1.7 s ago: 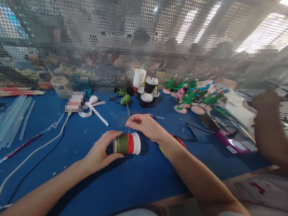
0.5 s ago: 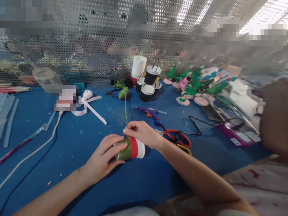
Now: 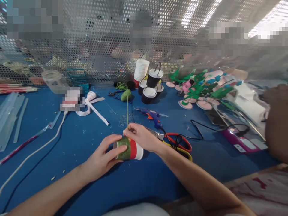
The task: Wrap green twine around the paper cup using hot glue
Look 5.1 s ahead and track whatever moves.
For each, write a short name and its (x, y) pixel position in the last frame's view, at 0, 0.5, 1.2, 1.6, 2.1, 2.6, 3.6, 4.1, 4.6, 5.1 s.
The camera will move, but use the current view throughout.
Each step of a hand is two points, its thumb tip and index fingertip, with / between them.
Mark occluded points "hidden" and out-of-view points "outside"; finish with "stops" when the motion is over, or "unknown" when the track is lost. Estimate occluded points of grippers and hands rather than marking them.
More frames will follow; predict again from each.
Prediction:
red and white paper cup wrapped in twine: (129, 149) (126, 148) (127, 150) (129, 153) (126, 146) (122, 143) (120, 141) stops
blue hot glue gun: (152, 116) (152, 116) (152, 116) (152, 116) (152, 116) (152, 108) (147, 134) stops
left hand: (119, 156)/(126, 149) (124, 158)/(121, 136) (124, 159)/(124, 140) (125, 162)/(128, 141) (120, 154)/(123, 138) (118, 151)/(120, 136) (115, 148)/(119, 135) (115, 147)/(120, 135) (115, 148)/(120, 135) (115, 148)/(118, 133)
right hand: (122, 131)/(128, 136) (122, 132)/(126, 137) (122, 131)/(128, 136) (114, 130)/(120, 133) (158, 109)/(162, 114) (153, 119)/(153, 117) (144, 143)/(149, 149) (143, 143)/(149, 149) (143, 143)/(150, 149) (144, 146)/(153, 150)

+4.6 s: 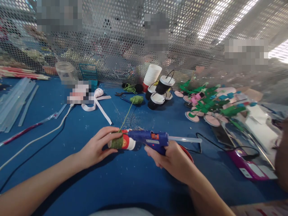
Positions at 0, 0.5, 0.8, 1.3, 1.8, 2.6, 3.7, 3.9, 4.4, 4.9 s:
right hand: (146, 148)/(151, 155) (145, 151)/(153, 157) (145, 152)/(156, 159) (146, 152)/(155, 160) (148, 153)/(151, 159) (148, 153)/(150, 157) (148, 151)/(155, 158) (148, 150)/(153, 156) (147, 150)/(154, 157) (148, 155)/(153, 161)

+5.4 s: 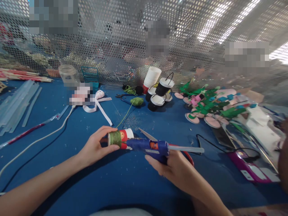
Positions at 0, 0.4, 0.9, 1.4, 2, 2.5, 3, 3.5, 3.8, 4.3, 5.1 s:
red and white paper cup wrapped in twine: (121, 139) (121, 139) (122, 140) (122, 141) (122, 142) (124, 145) (125, 146) (127, 148) (127, 149) stops
blue hot glue gun: (150, 146) (150, 146) (152, 145) (156, 135) (157, 117) (155, 125) stops
left hand: (118, 145)/(119, 131) (118, 145)/(118, 131) (119, 148)/(120, 132) (119, 149)/(121, 134) (118, 149)/(122, 136) (120, 153)/(123, 138) (122, 154)/(123, 135) (123, 156)/(123, 139) (123, 156)/(124, 139) (123, 161)/(125, 142) (121, 160)/(127, 148)
right hand: (147, 156)/(150, 159) (148, 157)/(152, 163) (147, 155)/(154, 161) (149, 144)/(150, 148) (152, 118)/(155, 124) (127, 121)/(127, 134) (126, 120)/(127, 125) (128, 118)/(130, 125) (128, 119)/(130, 125) (124, 124)/(127, 130) (121, 130)/(125, 137)

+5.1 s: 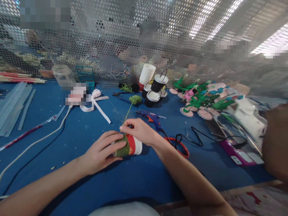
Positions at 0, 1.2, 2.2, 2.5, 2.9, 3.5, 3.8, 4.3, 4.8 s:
ball of green twine: (135, 100) (135, 100) (135, 100) (128, 102) (130, 102) (125, 98) (130, 94) (112, 88) (102, 86)
left hand: (121, 156)/(126, 144) (122, 150)/(121, 133) (123, 156)/(127, 136) (123, 157)/(126, 140) (121, 153)/(124, 137) (120, 156)/(124, 138) (120, 156)/(123, 138) (121, 156)/(123, 138) (120, 153)/(123, 136)
right hand: (119, 127)/(124, 133) (121, 125)/(126, 131) (116, 124)/(120, 127) (115, 122)/(120, 127) (157, 113)/(158, 116) (122, 105)/(124, 97) (123, 90)/(124, 93) (129, 73)/(125, 79) (149, 114)/(156, 116)

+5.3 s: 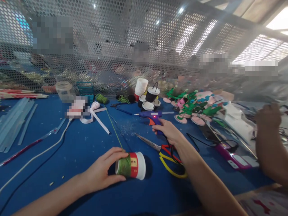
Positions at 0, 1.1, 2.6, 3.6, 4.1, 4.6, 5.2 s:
red and white paper cup wrapped in twine: (131, 166) (122, 149) (123, 151) (125, 153) (124, 151) stops
blue hot glue gun: (152, 117) (149, 146) (150, 146) (150, 145) (151, 146) (152, 149) (152, 149)
left hand: (124, 177)/(128, 155) (119, 157)/(120, 141) (119, 159)/(121, 144) (118, 161)/(124, 150) (118, 160)/(122, 145) (119, 159)/(121, 143) (120, 160)/(121, 143)
right hand: (151, 126)/(153, 125) (146, 154)/(151, 161) (149, 153)/(152, 160) (148, 152)/(152, 161) (149, 154)/(156, 164) (150, 156)/(151, 161) (150, 156)/(153, 162)

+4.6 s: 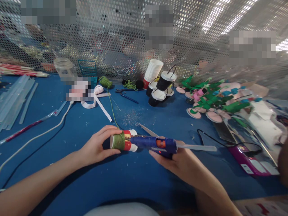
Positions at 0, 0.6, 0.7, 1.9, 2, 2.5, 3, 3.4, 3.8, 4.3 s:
red and white paper cup wrapped in twine: (124, 140) (124, 141) (124, 142) (121, 136) (120, 137) (121, 140) (123, 145) (125, 145) (130, 155) (129, 150)
ball of green twine: (105, 82) (105, 82) (105, 82) (105, 82) (105, 82) (99, 80) (125, 83) (143, 100) stops
blue hot glue gun: (157, 144) (158, 144) (157, 142) (153, 121) stops
left hand: (119, 149)/(122, 133) (120, 150)/(122, 132) (120, 151)/(123, 134) (116, 144)/(117, 130) (116, 145)/(117, 130) (117, 151)/(119, 133) (117, 155)/(120, 136) (118, 155)/(122, 138) (121, 163)/(129, 150) (123, 160)/(125, 138)
right hand: (153, 150)/(154, 155) (153, 150)/(156, 157) (153, 149)/(158, 158) (132, 101)/(136, 105) (117, 89)/(120, 91) (98, 83)/(99, 79) (123, 82)/(124, 79) (122, 111)/(127, 121) (119, 133)/(120, 134) (131, 118)/(132, 122)

